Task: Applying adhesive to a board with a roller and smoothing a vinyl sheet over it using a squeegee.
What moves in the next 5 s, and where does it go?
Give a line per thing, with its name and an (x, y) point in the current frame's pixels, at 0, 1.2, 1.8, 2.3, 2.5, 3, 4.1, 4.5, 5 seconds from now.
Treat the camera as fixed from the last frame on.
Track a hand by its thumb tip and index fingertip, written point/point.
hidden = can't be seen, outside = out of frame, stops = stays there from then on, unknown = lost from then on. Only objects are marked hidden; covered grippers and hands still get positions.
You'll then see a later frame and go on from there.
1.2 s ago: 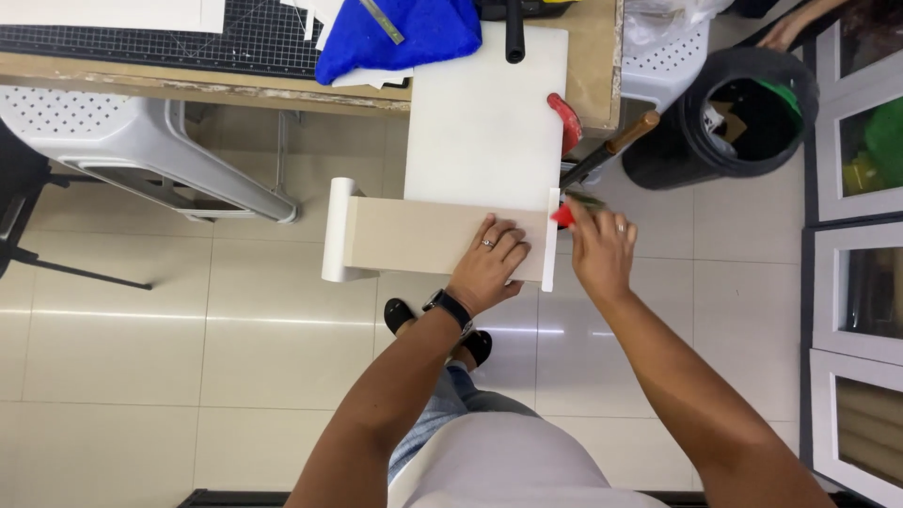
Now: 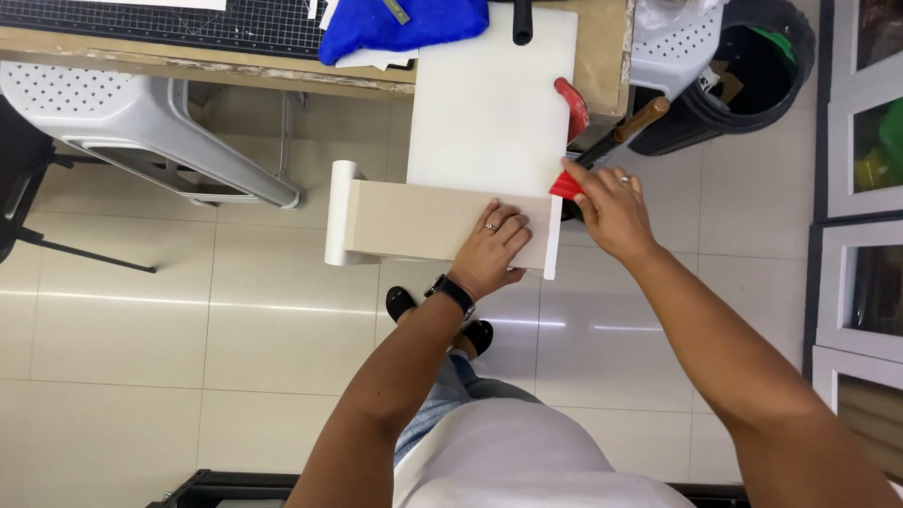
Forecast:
red squeegee: (566, 185) (559, 227) (553, 254) (512, 116) stops
black-handled glue roller: (522, 18) (522, 18) (522, 18) (522, 18) outside outside outside outside outside
beige board box with white vinyl sheet: (443, 224) (443, 224) (443, 223) (484, 229) (491, 224) (487, 214) stops
left hand: (520, 269)/(527, 236) (518, 273)/(524, 237) (491, 272)/(504, 208) (503, 274)/(533, 202) (506, 257)/(528, 175) outside outside (505, 14)/outside (544, 10)/outside
right hand: (577, 196)/(565, 165) (577, 237)/(559, 215) (567, 264)/(554, 244) (528, 73)/(520, 51) (505, 12)/outside outside outside outside outside

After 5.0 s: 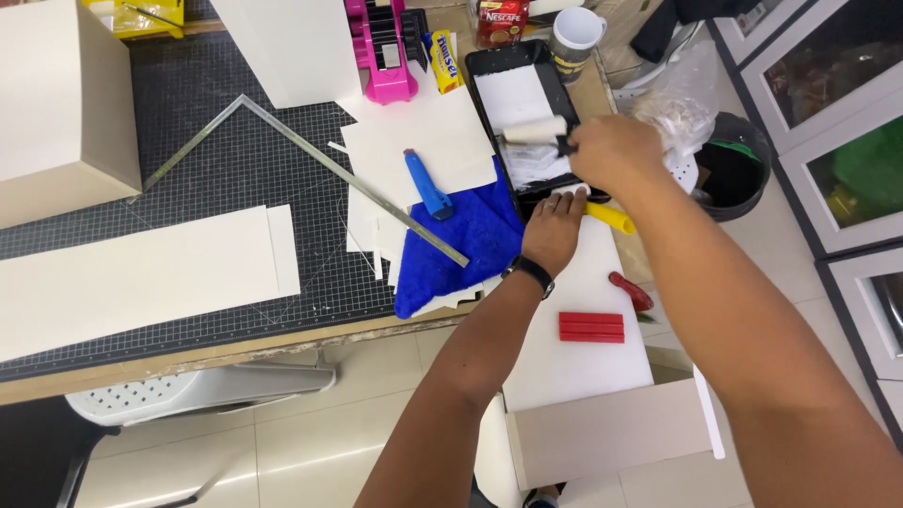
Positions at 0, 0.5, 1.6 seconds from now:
black-handled glue roller: (545, 137) (552, 146) (664, 391)
left hand: (573, 218)/(581, 189) (537, 253)/(552, 229) outside/(510, 486)
right hand: (574, 148)/(573, 147) (590, 159)/(588, 153) (776, 463)/(758, 429)

